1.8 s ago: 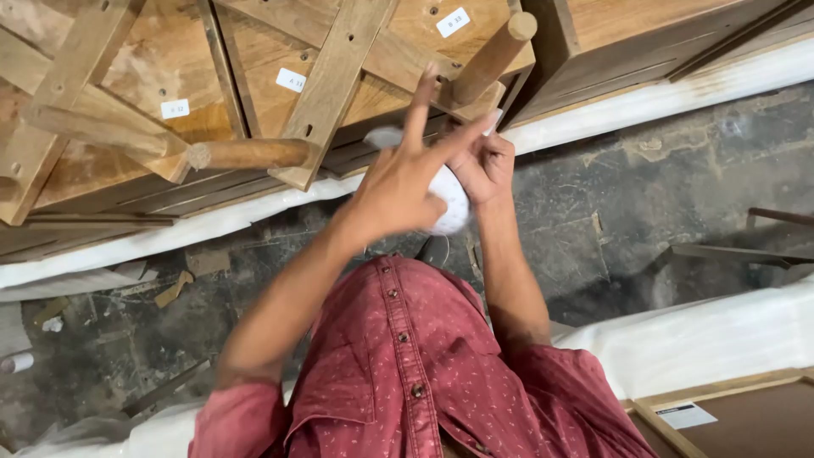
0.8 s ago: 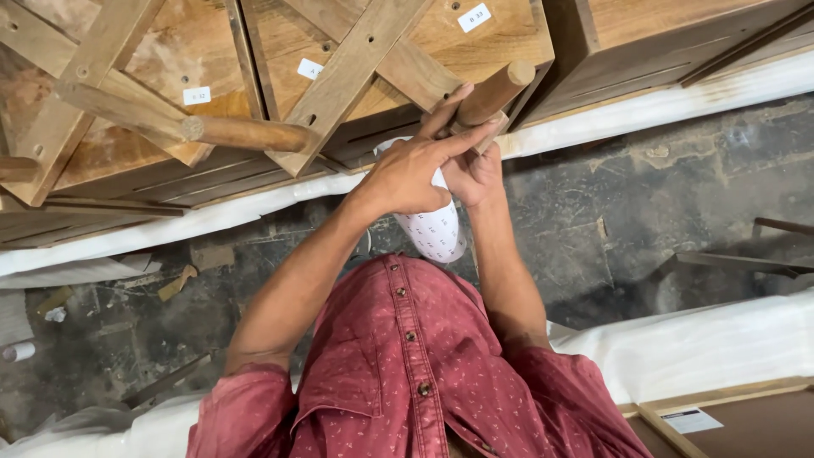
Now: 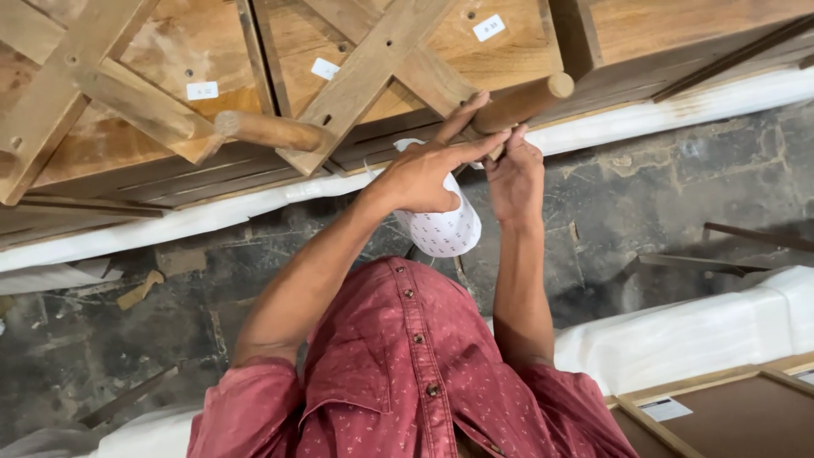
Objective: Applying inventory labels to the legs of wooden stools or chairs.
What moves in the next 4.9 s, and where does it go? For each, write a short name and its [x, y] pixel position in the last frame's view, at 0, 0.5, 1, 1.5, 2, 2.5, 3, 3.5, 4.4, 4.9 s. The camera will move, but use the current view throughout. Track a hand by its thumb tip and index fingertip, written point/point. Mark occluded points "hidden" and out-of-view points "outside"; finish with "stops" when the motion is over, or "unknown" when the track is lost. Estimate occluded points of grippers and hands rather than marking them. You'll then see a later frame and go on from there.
curled white sheet of printed labels: [441, 223] [432, 226] [438, 228] [446, 232] [449, 225] [468, 219] [469, 208] [428, 215] [413, 233] [407, 237]
wooden cross base with four legs: hidden hidden hidden hidden outside outside outside outside outside [423, 96]
left hand: [441, 194]/[506, 137] [436, 205]/[502, 144] [438, 212]/[504, 150] [441, 211]/[506, 160] [434, 209]/[491, 157] [449, 202]/[501, 146] [446, 191]/[503, 140] [399, 241]/[454, 199] [381, 283]/[428, 268] [400, 300]/[423, 275]
right hand: [523, 128]/[494, 140] [525, 136]/[511, 122] [521, 157]/[515, 144] [521, 159]/[511, 150] [499, 152]/[496, 142] [503, 140]/[486, 140] [499, 139]/[491, 140] [594, 113]/[615, 107] [428, 85]/[443, 66] [352, 188]/[398, 129]

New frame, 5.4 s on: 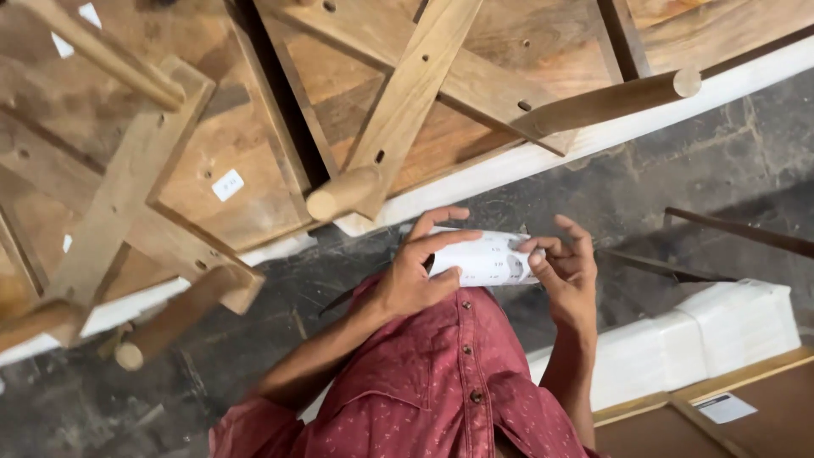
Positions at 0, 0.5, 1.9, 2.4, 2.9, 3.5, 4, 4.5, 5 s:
curled white sheet of printed labels: [481, 258] [509, 257] [475, 255] [471, 251] [481, 249] [461, 269] [480, 251] [477, 286] [467, 285]
small white label: hidden hidden hidden hidden hidden [526, 260] [545, 248] [468, 203] hidden
left hand: [455, 274]/[477, 239] [465, 280]/[417, 225] [460, 288]/[466, 254] [458, 285]/[463, 245] [461, 286]/[463, 259] [437, 292]/[453, 247] [447, 234]/[478, 154] [456, 268]/[497, 204] [434, 274]/[470, 208]
right hand: [531, 255]/[553, 219] [560, 244]/[590, 204] [469, 278]/[470, 268] [473, 283]/[474, 276] [474, 282]/[472, 271] [522, 258]/[528, 257] [556, 241]/[551, 242] [470, 205]/[448, 185] [449, 197]/[420, 180]

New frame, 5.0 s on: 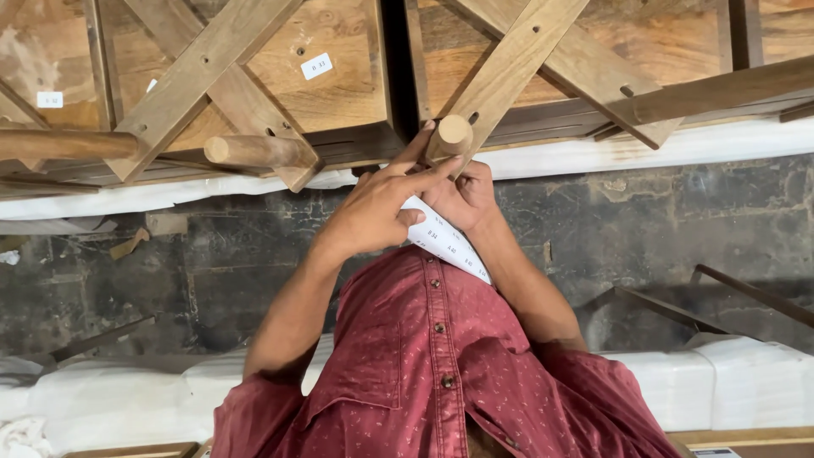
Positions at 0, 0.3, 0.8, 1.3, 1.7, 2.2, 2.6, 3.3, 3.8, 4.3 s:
curled white sheet of printed labels: [443, 238] [442, 241] [447, 238] [445, 239] [444, 239] [445, 237] [462, 234] [479, 228] [472, 234] [500, 235]
left hand: [415, 222]/[464, 159] [412, 222]/[464, 162] [410, 222]/[466, 163] [410, 222]/[467, 167] [411, 221]/[466, 166] [415, 234]/[458, 179] [425, 230]/[430, 197] [456, 244]/[417, 172] [466, 253]/[478, 191] [475, 251]/[499, 184]
right hand: [453, 157]/[429, 134] [451, 164]/[430, 139] [480, 153]/[468, 136] [481, 161]/[469, 142] [476, 166]/[465, 145] [506, 175]/[518, 211] [524, 242]/[538, 207] [538, 236]/[551, 219] [478, 246]/[484, 227] [536, 242]/[544, 245]

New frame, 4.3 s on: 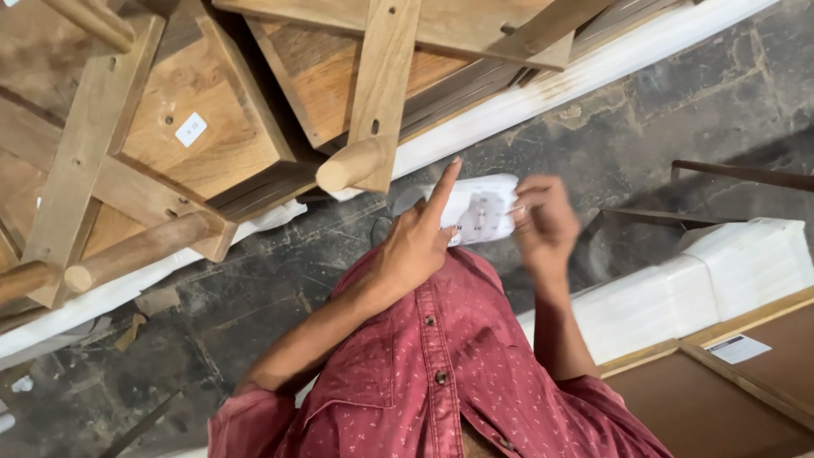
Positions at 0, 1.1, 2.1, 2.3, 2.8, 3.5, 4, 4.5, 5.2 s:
curled white sheet of printed labels: [471, 210] [470, 219] [463, 223] [472, 218] [476, 215] [491, 212] [493, 212] [507, 206] [477, 210]
left hand: [453, 232]/[453, 161] [451, 178]/[520, 104] [447, 176]/[521, 106] [451, 172]/[521, 103] [469, 164]/[545, 101] [492, 152]/[562, 91] [490, 158]/[564, 92] [492, 183]/[551, 116] [471, 223]/[450, 167]
right hand: [507, 205]/[515, 206] [501, 129]/[481, 98] [499, 111]/[480, 101] [557, 103]/[510, 91] [560, 102]/[540, 83] [578, 96]/[568, 77] [574, 96]/[581, 69] [592, 133]/[610, 133] [474, 216]/[473, 198]

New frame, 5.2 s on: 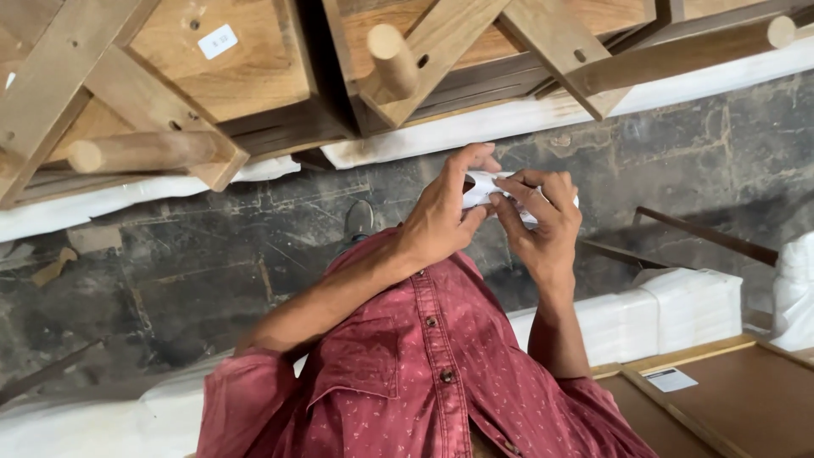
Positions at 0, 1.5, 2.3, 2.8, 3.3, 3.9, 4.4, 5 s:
curled white sheet of printed labels: [499, 193] [455, 223] [451, 224] [450, 229] [450, 228] [490, 210] [506, 221] [517, 211]
small white label A 34: hidden [298, 6] [323, 0] [341, 5] [475, 11] stops
left hand: [487, 207]/[486, 144] [454, 223]/[442, 165] [449, 224]/[439, 165] [446, 225]/[439, 167] [446, 233]/[444, 181] [470, 221]/[468, 158] [483, 226]/[508, 175] [502, 218]/[531, 175]
right hand: [492, 200]/[499, 180] [432, 4]/outside outside [451, 14]/[485, 0] [453, 5]/outside [511, 229]/[517, 211] [503, 230]/[510, 219] [699, 178]/[700, 173]

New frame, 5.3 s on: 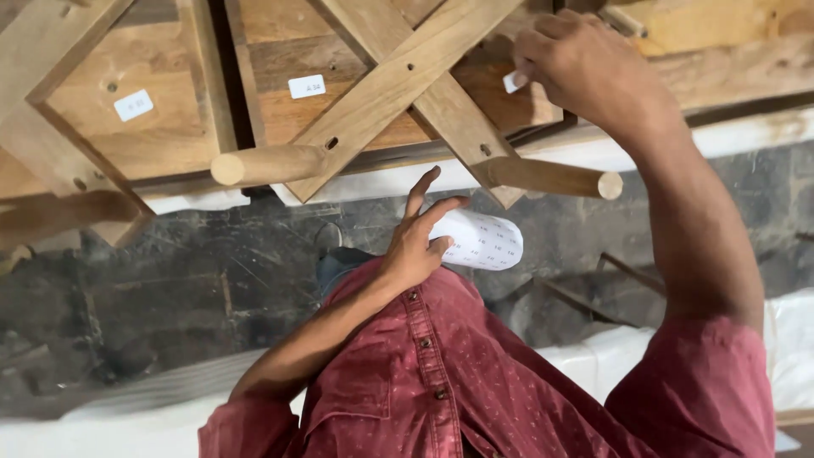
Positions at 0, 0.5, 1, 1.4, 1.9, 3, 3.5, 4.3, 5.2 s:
curled white sheet of printed labels: [473, 239] [470, 230] [470, 235] [470, 243] [469, 242] [469, 241] [491, 215] [613, 252] [699, 221]
wooden cross base with four legs: [410, 66] [410, 66] [410, 66] [410, 66] [410, 66] outside [412, 16] stops
small white label B 34: [514, 81] [524, 64] [513, 52] [510, 56] [496, 50] hidden hidden [536, 95] [536, 95]
left hand: [448, 244]/[465, 204] [453, 239]/[463, 196] [451, 245]/[465, 202] [451, 246]/[465, 204] [450, 246]/[468, 207] [455, 249]/[469, 213] [455, 229]/[452, 190] [565, 247]/[583, 200] [636, 238]/[674, 208]
right hand: [534, 62]/[532, 58] [531, 41]/[566, 25] [506, 39]/[538, 39] [512, 40]/[540, 42] [500, 35]/[524, 45] [497, 49]/[522, 28] [557, 229]/[603, 207] [645, 276]/[693, 258] [655, 232]/[675, 219]

